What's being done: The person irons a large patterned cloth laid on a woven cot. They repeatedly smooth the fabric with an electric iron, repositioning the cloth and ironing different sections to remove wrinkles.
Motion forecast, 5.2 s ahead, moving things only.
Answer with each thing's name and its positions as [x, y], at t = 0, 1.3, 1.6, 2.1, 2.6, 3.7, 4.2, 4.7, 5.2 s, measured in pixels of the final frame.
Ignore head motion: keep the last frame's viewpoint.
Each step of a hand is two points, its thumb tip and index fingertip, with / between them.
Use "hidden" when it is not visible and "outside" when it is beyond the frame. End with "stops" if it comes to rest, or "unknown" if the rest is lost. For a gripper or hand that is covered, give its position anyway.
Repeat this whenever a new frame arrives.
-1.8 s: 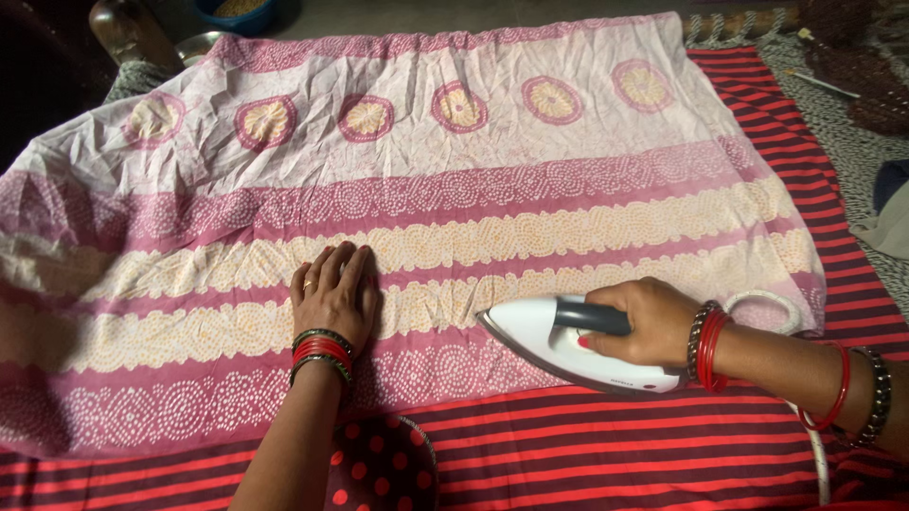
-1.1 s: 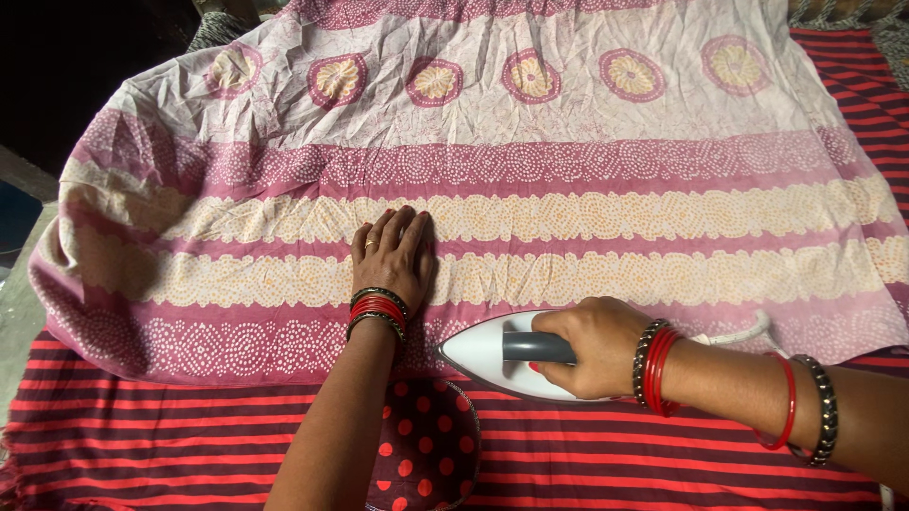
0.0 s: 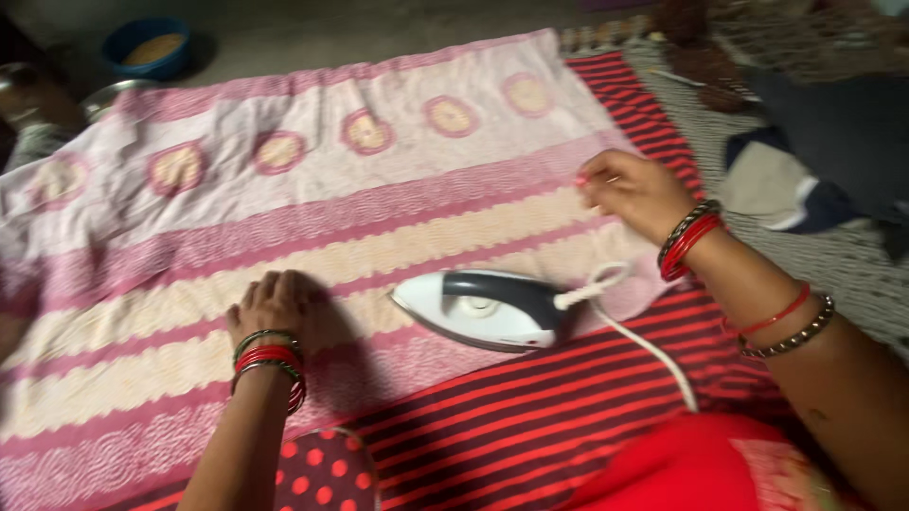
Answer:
white and grey electric iron: [483, 308] [483, 308] [483, 308] [483, 308] [500, 296] [663, 206] [637, 173] [613, 115] [611, 111]
left hand: [304, 302]/[293, 277] [380, 313]/[357, 282] [381, 315]/[359, 282] [382, 317]/[360, 285] [381, 317]/[361, 285] [381, 317]/[361, 284] [397, 271]/[376, 242] stops
right hand: [592, 193]/[586, 184] [627, 305]/[652, 311] [740, 341]/[739, 335] [599, 312]/[596, 268] [503, 294]/[505, 265] [679, 196]/[702, 157] [644, 159]/[668, 125] [616, 102]/[642, 67] [611, 89]/[644, 68]

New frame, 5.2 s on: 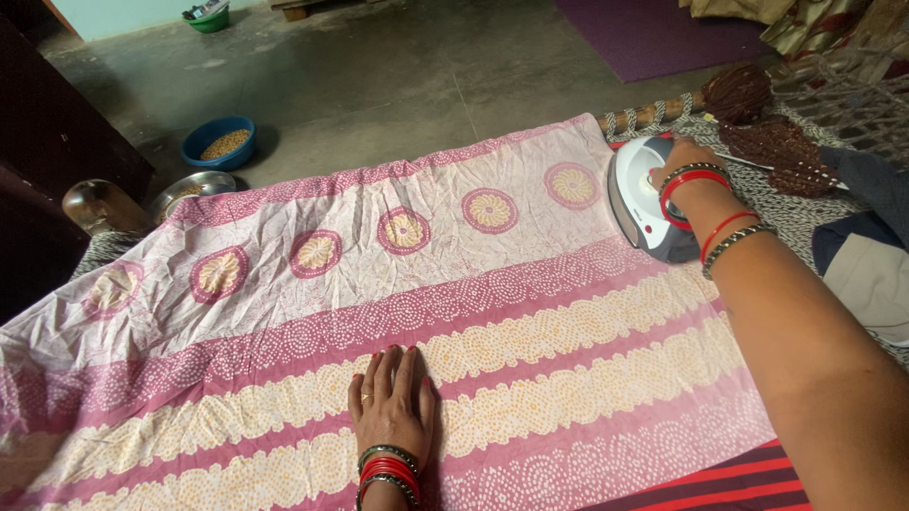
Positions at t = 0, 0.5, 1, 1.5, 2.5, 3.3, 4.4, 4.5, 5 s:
white and grey electric iron: [653, 196] [672, 228] [659, 215] [610, 228] [399, 283] [324, 299] [263, 413] [260, 399] [288, 330]
left hand: [424, 385]/[407, 347] [425, 384]/[408, 348] [424, 384]/[407, 348] [418, 388]/[402, 348] [305, 440]/[278, 398] [303, 445]/[292, 407] [342, 489]/[341, 456] [342, 484]/[338, 451] [309, 455]/[307, 426]
right hand: [652, 175]/[687, 152] [672, 206]/[706, 188] [662, 201]/[690, 179] [605, 211]/[635, 196] [382, 278]/[382, 252] [301, 295]/[289, 266] [249, 408]/[220, 394] [241, 392]/[226, 377] [263, 329]/[247, 304]

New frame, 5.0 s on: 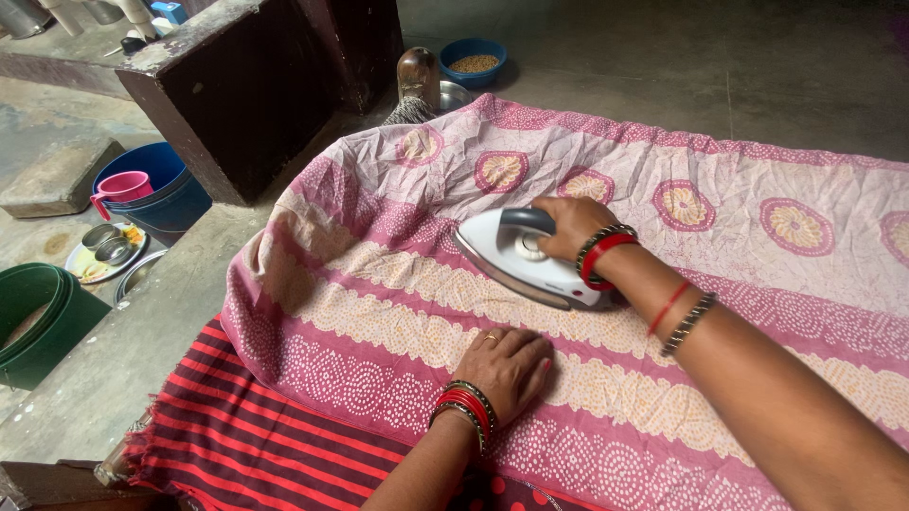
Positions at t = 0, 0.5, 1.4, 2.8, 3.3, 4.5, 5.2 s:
white and grey electric iron: [530, 255] [540, 372] [605, 255] [807, 323] [700, 269] [690, 327] [907, 308]
left hand: [545, 365]/[545, 341] [396, 318]/[386, 289] [419, 313]/[402, 282] [508, 327]/[502, 289] stops
right hand: [537, 245]/[530, 218] [568, 363]/[555, 349] [617, 240]/[619, 215] [832, 316]/[837, 291] [719, 255]/[726, 233] [709, 317]/[709, 284] outside

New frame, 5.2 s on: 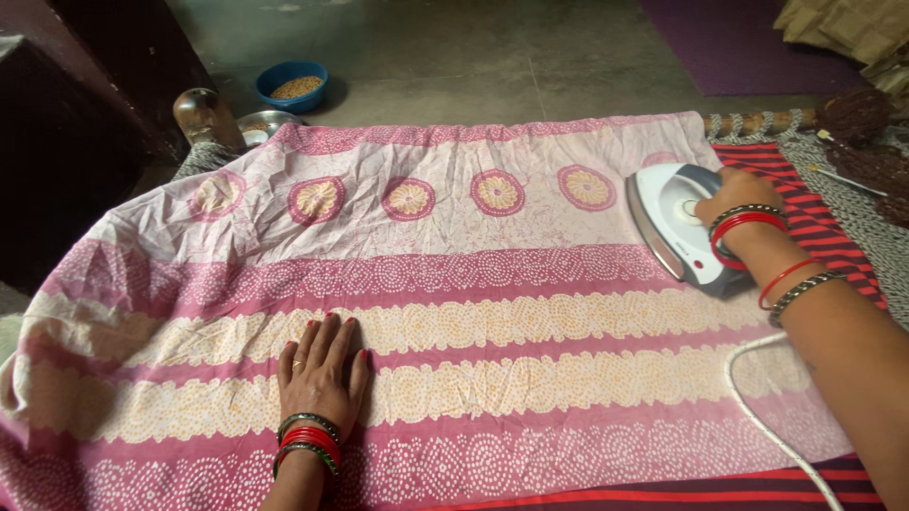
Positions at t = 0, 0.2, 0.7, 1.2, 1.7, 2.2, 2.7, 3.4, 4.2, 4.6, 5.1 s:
white and grey electric iron: [685, 223] [731, 229] [758, 262] [687, 239] [670, 221] [643, 331] [609, 268] [572, 320] [527, 246] [506, 300] [474, 387]
right hand: [698, 211]/[717, 183] [747, 217]/[772, 185] [775, 249]/[791, 221] [701, 226]/[711, 205] [680, 206]/[692, 181] [666, 322]/[659, 290] [627, 251]/[626, 224] [585, 306]/[576, 279] [535, 228]/[532, 203] [514, 287]/[507, 256] [498, 376]/[482, 349]

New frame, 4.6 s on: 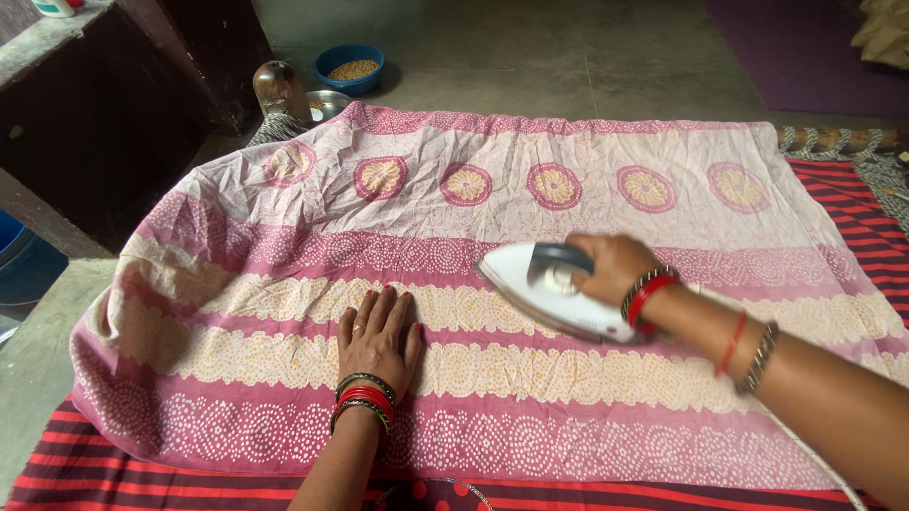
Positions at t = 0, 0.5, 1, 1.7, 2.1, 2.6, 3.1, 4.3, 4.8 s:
white and grey electric iron: [558, 291] [523, 368] [517, 228] [471, 366] [450, 259] [414, 330] [381, 283] [569, 290] [610, 298]
left hand: [415, 327]/[403, 291] [405, 327]/[391, 284] [404, 327]/[390, 287] [353, 336]/[320, 294] [281, 343]/[246, 318] [268, 348]/[231, 319] [263, 349]/[224, 320] [445, 348]/[430, 309] [444, 348]/[435, 310]
right hand: [568, 278]/[562, 248] [548, 361]/[534, 333] [526, 211]/[527, 193] [497, 349]/[485, 330] [457, 240]/[451, 215] [425, 317]/[407, 283] [387, 265]/[381, 241] [585, 275]/[584, 252] [626, 285]/[626, 257]

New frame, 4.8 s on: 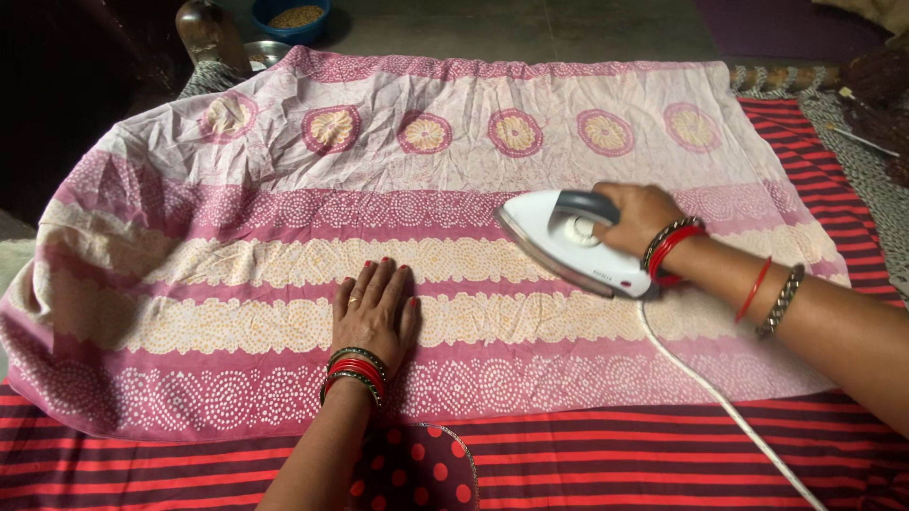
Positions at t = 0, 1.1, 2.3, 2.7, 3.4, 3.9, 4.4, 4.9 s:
white and grey electric iron: [575, 241] [688, 241] [639, 325] [587, 353] [695, 227] [585, 267] [518, 313] [654, 217]
right hand: [590, 227]/[591, 199] [688, 216]/[699, 208] [659, 334]/[638, 302] [617, 356]/[599, 341] [699, 211]/[701, 200] [593, 260]/[585, 246] [534, 310]/[518, 293] [664, 197]/[666, 183]

